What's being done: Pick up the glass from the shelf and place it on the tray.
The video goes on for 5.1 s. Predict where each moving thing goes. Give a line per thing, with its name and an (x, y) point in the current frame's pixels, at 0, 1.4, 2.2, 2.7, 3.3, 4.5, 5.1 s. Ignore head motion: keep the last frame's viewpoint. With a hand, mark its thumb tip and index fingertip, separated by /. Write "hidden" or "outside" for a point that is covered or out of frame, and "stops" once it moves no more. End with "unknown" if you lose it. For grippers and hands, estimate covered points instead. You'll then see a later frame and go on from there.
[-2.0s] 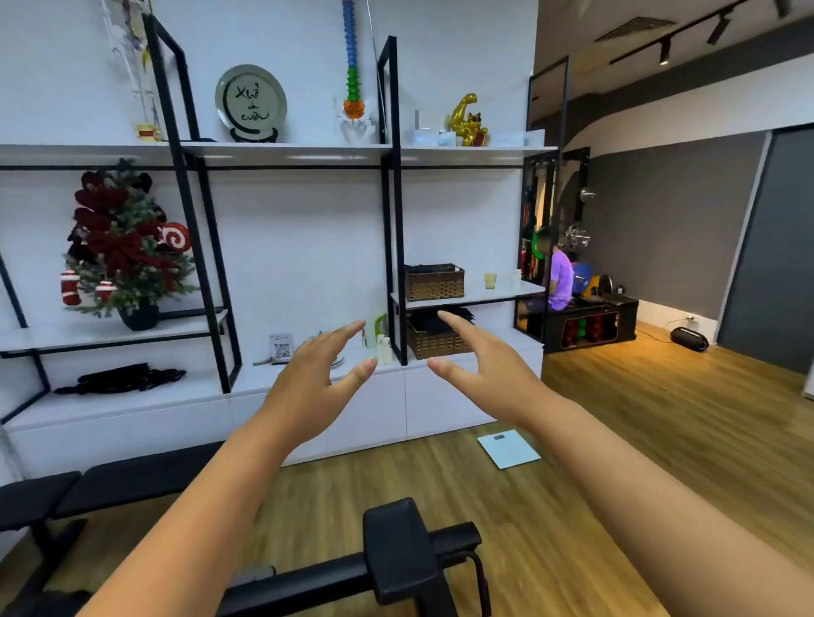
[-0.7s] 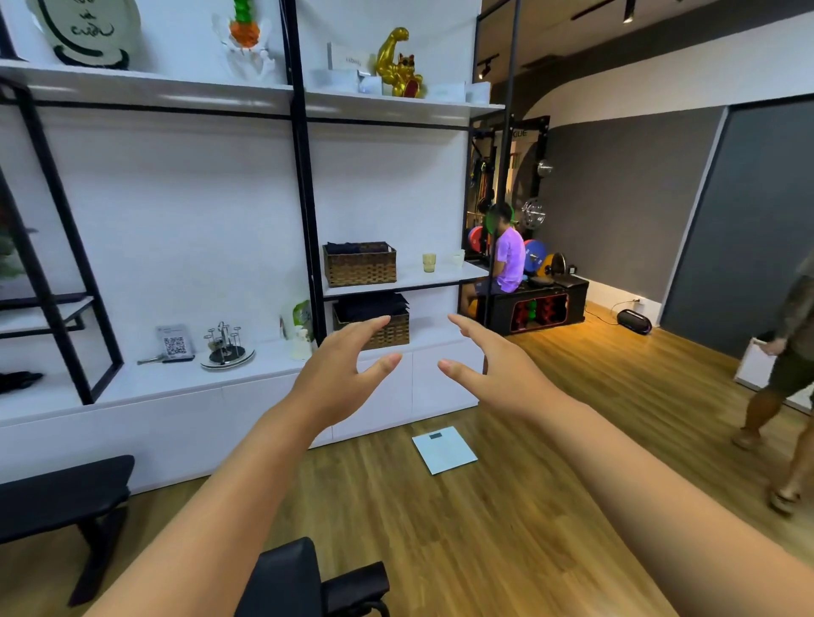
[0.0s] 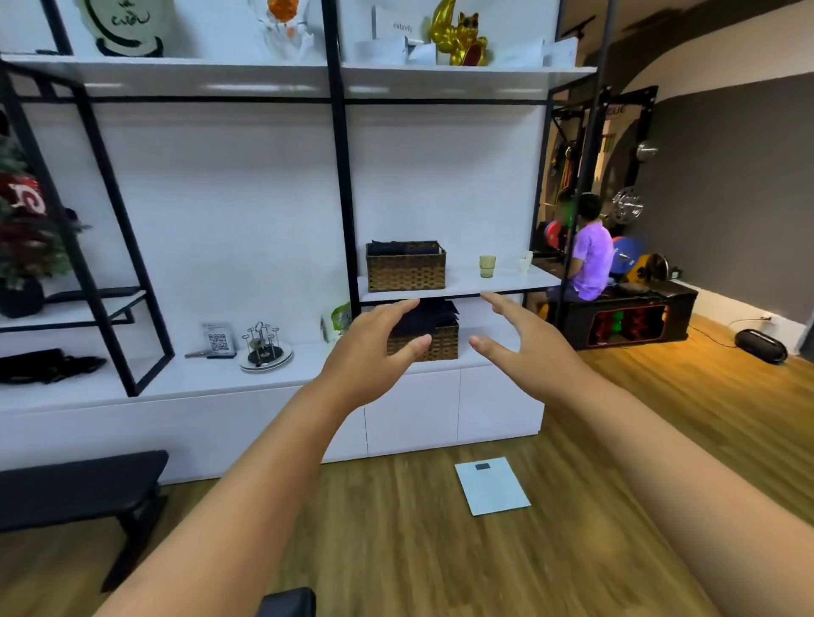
amber drinking glass: (487, 266) (487, 266) (487, 266) (487, 266) (487, 266) (463, 262) (414, 266)
left hand: (426, 333)/(415, 297) (490, 261)/(478, 247) (515, 255)/(503, 245) (500, 256)/(492, 249) (498, 263)/(488, 258) (477, 250)/(465, 249) (442, 252)/(421, 249)
right hand: (475, 334)/(484, 287) (508, 259)/(508, 240) (529, 250)/(525, 239) (506, 254)/(507, 247) (491, 260)/(500, 254) (471, 254)/(471, 246) (429, 265)/(423, 251)

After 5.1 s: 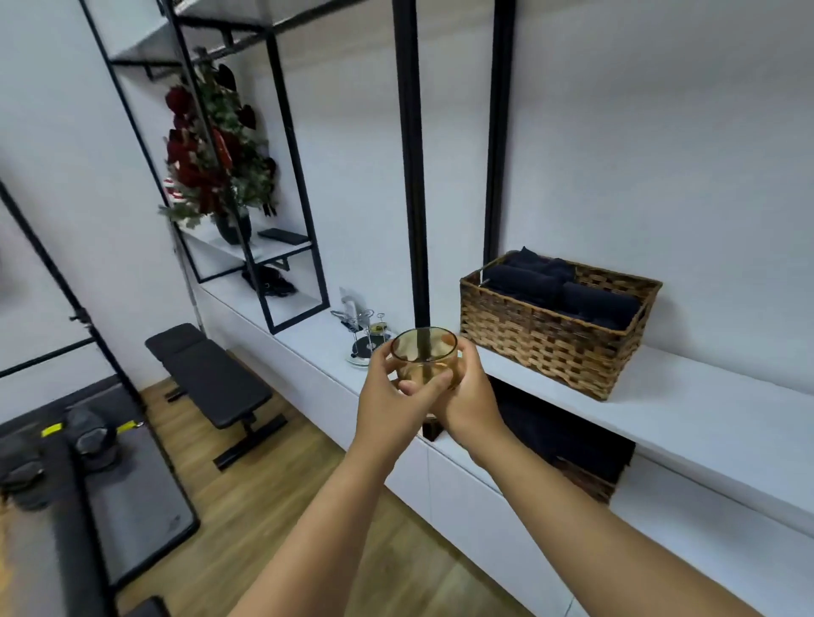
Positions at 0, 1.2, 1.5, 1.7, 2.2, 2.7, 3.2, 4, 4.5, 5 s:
amber drinking glass: (425, 360) (244, 269) (243, 266) (244, 257) (269, 248) (295, 248) (321, 247) (343, 294) (344, 311) (348, 318)
left hand: (447, 375)/(402, 341) (258, 265)/(224, 255) (255, 260)/(211, 243) (252, 250)/(222, 236) (264, 237)/(256, 230) (289, 238)/(288, 241) (313, 241)/(313, 230) (334, 299)/(344, 288) (341, 317)/(348, 305) (347, 325)/(352, 316)
right hand: (396, 392)/(427, 343) (236, 292)/(241, 271) (240, 289)/(243, 273) (237, 276)/(243, 260) (257, 256)/(267, 250) (291, 251)/(301, 246) (315, 246)/(331, 241) (331, 291)/(349, 285) (337, 310)/(354, 302) (342, 321)/(359, 310)

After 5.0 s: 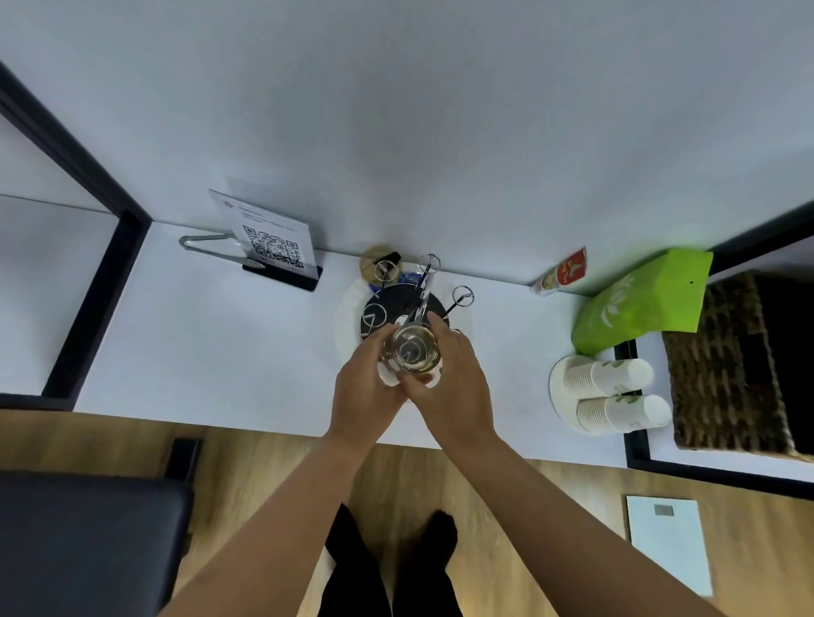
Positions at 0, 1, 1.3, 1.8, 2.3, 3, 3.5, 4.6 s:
amber drinking glass: (411, 351) (412, 359) (411, 357) (411, 359) (411, 359) (453, 342) (452, 339) (464, 364)
round tray with wire glass holders: (404, 318) (404, 318) (404, 318) (404, 318) (406, 323) (407, 325) (408, 326) (414, 347)
left hand: (427, 377)/(403, 332) (429, 382)/(402, 343) (419, 388)/(393, 342) (367, 372)/(354, 328) (379, 322)/(377, 307) (414, 356)/(406, 340) (417, 359)/(407, 340) (469, 370)/(449, 311)
right hand: (402, 374)/(431, 314) (409, 382)/(432, 309) (410, 383)/(432, 306) (406, 361)/(440, 305) (427, 306)/(432, 300) (461, 339)/(472, 309) (448, 357)/(461, 312) (522, 360)/(542, 263)

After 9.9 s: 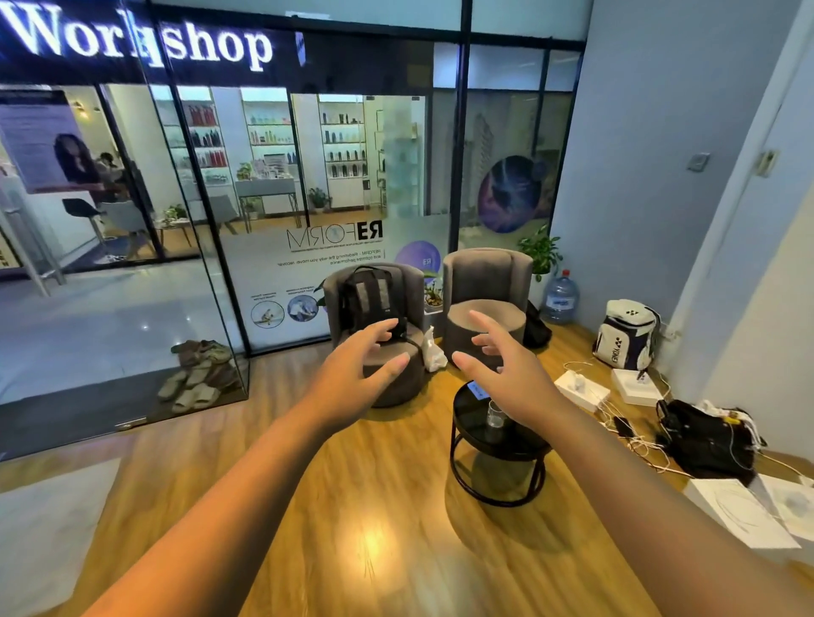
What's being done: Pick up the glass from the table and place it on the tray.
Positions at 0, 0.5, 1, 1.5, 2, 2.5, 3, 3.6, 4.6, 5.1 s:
clear drinking glass: (496, 415) (496, 415) (496, 415) (496, 415) (496, 415) (496, 415) (496, 415) (499, 415) (567, 342) (617, 309)
left hand: (405, 356)/(397, 319) (421, 295)/(420, 272) (431, 273)/(435, 257) (481, 289)/(481, 267) (501, 310)/(503, 300) (499, 356)/(505, 340) (495, 398)/(501, 377) (501, 414)/(505, 399) (560, 337)/(577, 325) (589, 298)/(616, 285)
right hand: (458, 351)/(476, 310) (457, 294)/(477, 271) (459, 274)/(487, 253) (501, 288)/(522, 270) (513, 319)/(529, 306) (502, 358)/(524, 347) (496, 392)/(518, 385) (491, 413)/(514, 406) (549, 337)/(574, 339) (592, 301)/(627, 303)

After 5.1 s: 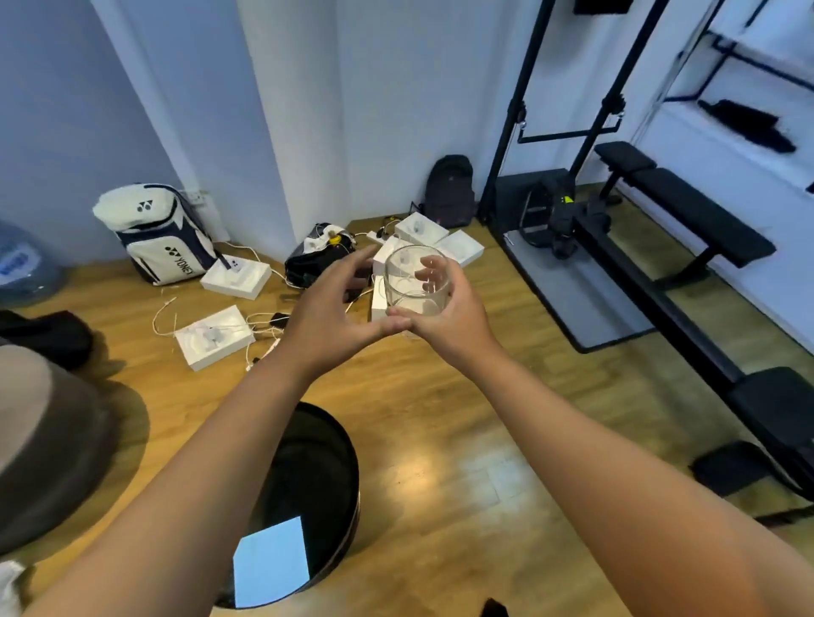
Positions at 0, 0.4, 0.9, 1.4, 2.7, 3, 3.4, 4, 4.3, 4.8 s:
clear drinking glass: (417, 282) (679, 248) outside outside outside outside outside outside outside outside
left hand: (417, 320)/(387, 245) (704, 268)/(659, 188) outside outside outside outside outside outside outside outside
right hand: (393, 311)/(428, 260) (662, 268)/(710, 209) outside unknown

